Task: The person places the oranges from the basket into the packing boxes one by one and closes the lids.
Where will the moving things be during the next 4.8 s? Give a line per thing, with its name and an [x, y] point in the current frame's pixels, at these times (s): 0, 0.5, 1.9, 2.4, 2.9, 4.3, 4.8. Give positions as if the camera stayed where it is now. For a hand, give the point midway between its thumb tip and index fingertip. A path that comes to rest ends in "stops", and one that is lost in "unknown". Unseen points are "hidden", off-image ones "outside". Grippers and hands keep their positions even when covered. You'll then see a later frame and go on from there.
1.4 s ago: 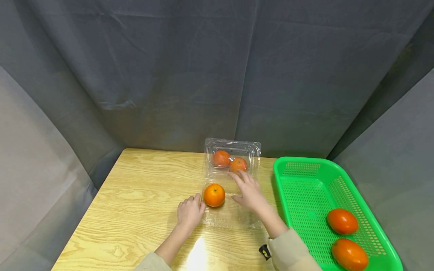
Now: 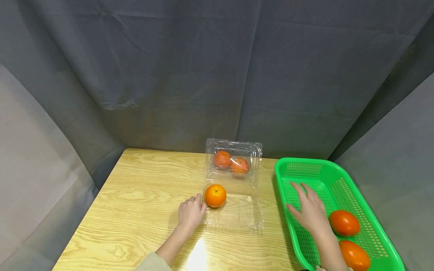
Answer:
orange: [353, 256] [353, 256] hidden [349, 255] hidden [327, 210] [315, 202]
right hand: [293, 192] [311, 203] unknown

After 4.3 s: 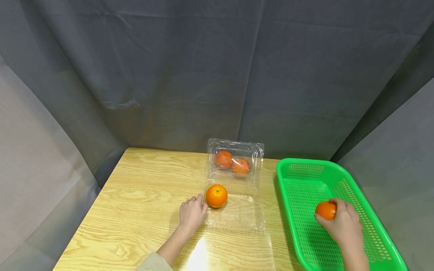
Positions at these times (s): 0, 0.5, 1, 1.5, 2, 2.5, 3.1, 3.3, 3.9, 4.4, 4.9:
orange: [330, 212] [317, 203] [292, 196] [271, 192] [255, 192] [243, 197] [235, 202] [233, 203] [232, 208] stops
right hand: [328, 206] [316, 199] [293, 192] [272, 189] [256, 189] [244, 193] [236, 200] [235, 201] [233, 204] stops

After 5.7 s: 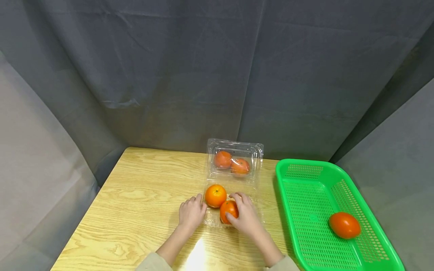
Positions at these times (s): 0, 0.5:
right hand: [234, 203] [256, 188]

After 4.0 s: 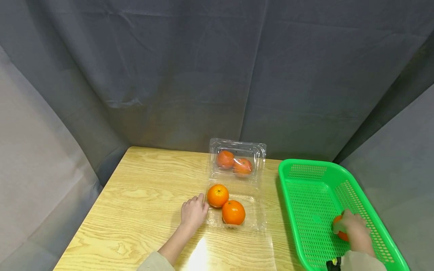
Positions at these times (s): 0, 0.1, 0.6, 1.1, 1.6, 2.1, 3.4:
orange: [347, 227] [346, 227] [344, 225] [339, 215] [330, 198] [319, 188] [284, 180]
right hand: [342, 220] [343, 220] [340, 217] [337, 205] [330, 192] [319, 184] [288, 176]

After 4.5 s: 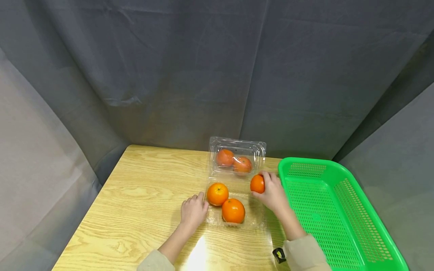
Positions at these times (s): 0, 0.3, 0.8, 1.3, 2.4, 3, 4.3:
orange: hidden [256, 186] [252, 188] [249, 191] [247, 197] stops

